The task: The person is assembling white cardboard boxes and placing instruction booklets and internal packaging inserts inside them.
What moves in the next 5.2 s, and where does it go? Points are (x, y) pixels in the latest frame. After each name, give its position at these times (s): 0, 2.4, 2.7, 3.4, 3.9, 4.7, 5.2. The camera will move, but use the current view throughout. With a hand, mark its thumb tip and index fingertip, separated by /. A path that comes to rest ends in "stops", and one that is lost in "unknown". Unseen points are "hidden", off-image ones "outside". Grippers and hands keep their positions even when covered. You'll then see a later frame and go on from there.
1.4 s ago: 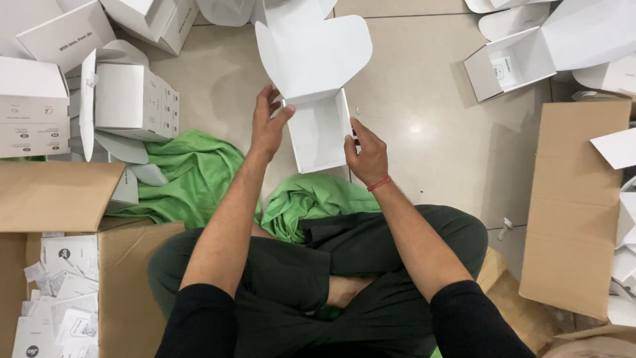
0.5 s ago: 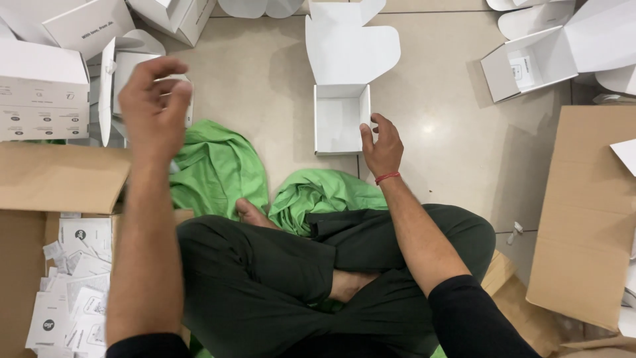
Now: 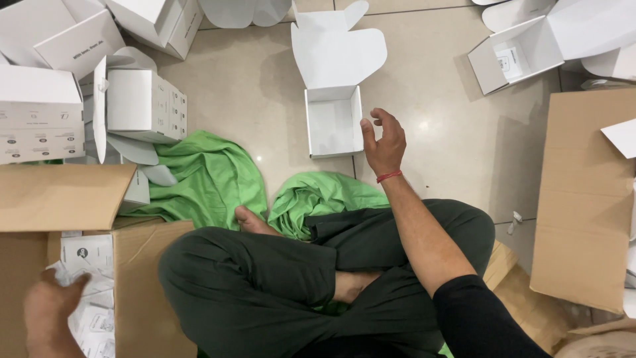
Jio instruction booklet: hidden hidden (226, 177) (344, 103) (339, 109) (339, 110) (328, 120)
small white sachet: hidden hidden (173, 126) (315, 106) (324, 113) (315, 104) (334, 118)
right hand: (363, 122)/(374, 112) (364, 112)/(370, 102) (307, 159)/(306, 136) (354, 106)/(354, 102) (349, 111)/(362, 100) (345, 121)/(358, 111) (340, 117)/(343, 114)

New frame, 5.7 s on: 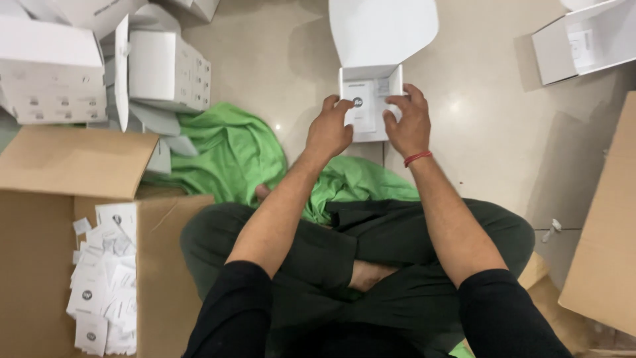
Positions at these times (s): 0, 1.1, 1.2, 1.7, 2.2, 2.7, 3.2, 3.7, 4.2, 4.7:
white cardboard box with open lid: (374, 74) (385, 70) stops
white folded insert with printed icons: outside outside outside outside outside outside (395, 108) (382, 96) (383, 102) (383, 105)
left hand: (347, 129)/(350, 104) (351, 127)/(343, 78) (352, 125)/(343, 78) (349, 123)/(341, 83) (347, 128)/(344, 88) (344, 129)/(338, 89) (335, 90)/(347, 81) (364, 119)/(350, 75) (373, 126)/(350, 89) (372, 130)/(351, 99)
right hand: (387, 113)/(390, 99) (395, 112)/(408, 84) (419, 103)/(435, 78) outside outside outside (455, 97)/(450, 85) (442, 106)/(449, 88) (609, 212)/(623, 210) outside

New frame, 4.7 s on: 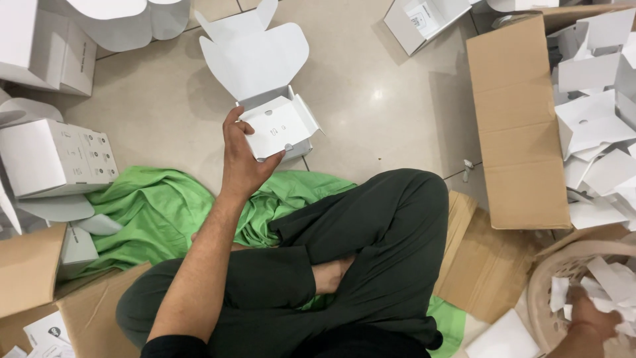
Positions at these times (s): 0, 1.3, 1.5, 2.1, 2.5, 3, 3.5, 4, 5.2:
small white foam sleeve: (559, 293) (546, 293) (543, 293) (494, 195) (480, 248) (480, 248) hidden hidden hidden
beige plastic basket of inserts: (591, 298) (591, 298) (591, 298) (591, 298) (629, 311) (618, 313) (569, 297) (546, 290) (546, 290)
left hand: (281, 151)/(249, 131) (278, 153)/(247, 133) (278, 153)/(246, 133) (279, 149)/(247, 129) (281, 147)/(248, 125) (281, 147)/(248, 127) (279, 147)/(245, 126) (278, 149)/(243, 130) (273, 150)/(238, 124)

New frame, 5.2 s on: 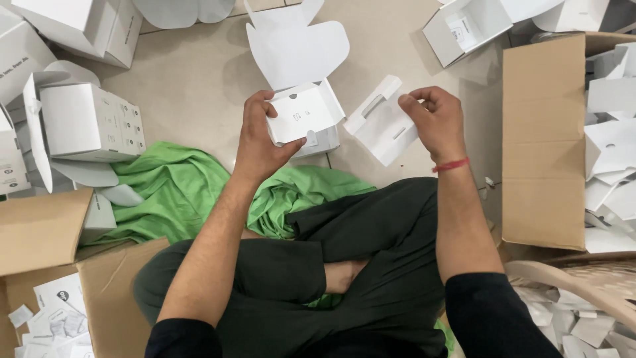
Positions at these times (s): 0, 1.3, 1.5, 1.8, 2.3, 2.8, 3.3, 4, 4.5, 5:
white cardboard box with open lid: (298, 83) (298, 83) (298, 83) (298, 83) (298, 83) (298, 83) (303, 99) (297, 104) stops
white folded insert with printed icons: (301, 112) (258, 74) (246, 78) (254, 82) (191, 79) (222, 109) stops
white slotted cardboard insert: (384, 120) (378, 140) (370, 141) (367, 107) (306, 116) (306, 117) (305, 118) (304, 125) (305, 128) (315, 126)
left hand: (302, 141)/(271, 111) (270, 109)/(239, 83) (253, 102)/(230, 102) (259, 108)/(241, 110) (220, 103)/(188, 110) (269, 130)/(256, 106) (290, 151)/(287, 124) (290, 154)/(289, 126) (285, 155)/(286, 143) (281, 151)/(299, 148)
right hand: (404, 101)/(407, 101) (392, 125)/(416, 94) (386, 142)/(399, 122) (387, 117)/(390, 121) (325, 117)/(341, 140) (325, 118)/(338, 139) (328, 138)/(331, 117) (331, 146)/(325, 136) (318, 145)/(323, 111) (320, 143)/(318, 101)

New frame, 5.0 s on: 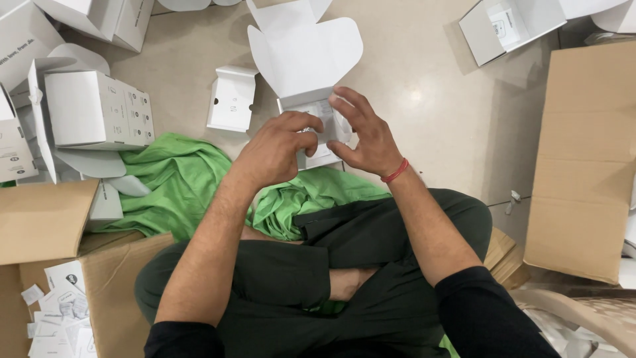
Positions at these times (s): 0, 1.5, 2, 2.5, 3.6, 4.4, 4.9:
white cardboard box with open lid: (308, 101) (304, 99) (303, 92) (312, 93) (317, 85) stops
white folded insert with printed icons: (233, 100) (228, 96) (231, 58) (295, 93) (270, 71) (318, 105) (320, 106)
white slotted cardboard insert: (326, 127) (315, 125) (305, 127) (313, 136) (307, 126) (317, 139) (317, 139)
left hand: (289, 151)/(308, 149) (243, 129)/(207, 108) (239, 106)/(194, 62) (286, 129)/(272, 87) (262, 110)/(249, 71) (297, 134)/(290, 83) (297, 136)/(290, 82)
right hand: (330, 144)/(332, 100) (318, 155)/(332, 143) (310, 151)/(324, 132) (317, 146)/(330, 128) (328, 131)/(338, 125) (340, 128)/(359, 78) (352, 123)/(346, 100)

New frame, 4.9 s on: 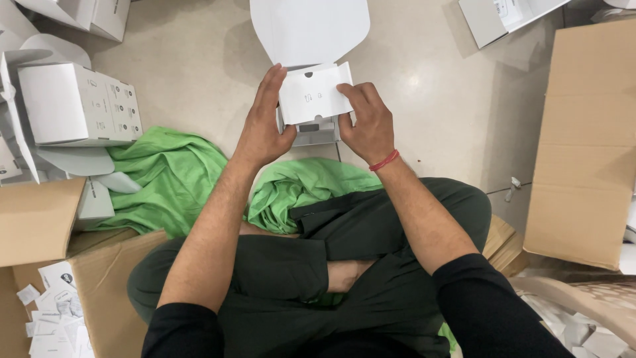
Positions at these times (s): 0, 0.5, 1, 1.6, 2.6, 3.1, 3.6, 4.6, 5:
white cardboard box with open lid: (310, 66) (310, 66) (310, 66) (310, 66) (304, 90) (299, 91) (300, 94) (305, 94) (299, 98)
white folded insert with printed icons: (314, 94) (309, 101) (310, 101) (311, 107) (314, 120) (312, 120) (310, 122) (321, 126) (320, 124)
left hand: (290, 126)/(281, 69) (281, 128)/(281, 81) (281, 129)/(282, 82) (281, 134)/(284, 90) (287, 151)/(287, 100) (289, 150)/(285, 102) (293, 155)/(286, 102) (305, 148)/(312, 102) (305, 147)/(314, 102)
right hand: (348, 112)/(341, 87) (343, 121)/(334, 90) (341, 125)/(343, 78) (337, 129)/(343, 83) (330, 147)/(331, 96) (329, 147)/(330, 86) (337, 136)/(324, 90) (335, 141)/(322, 92) (341, 138)/(326, 90)

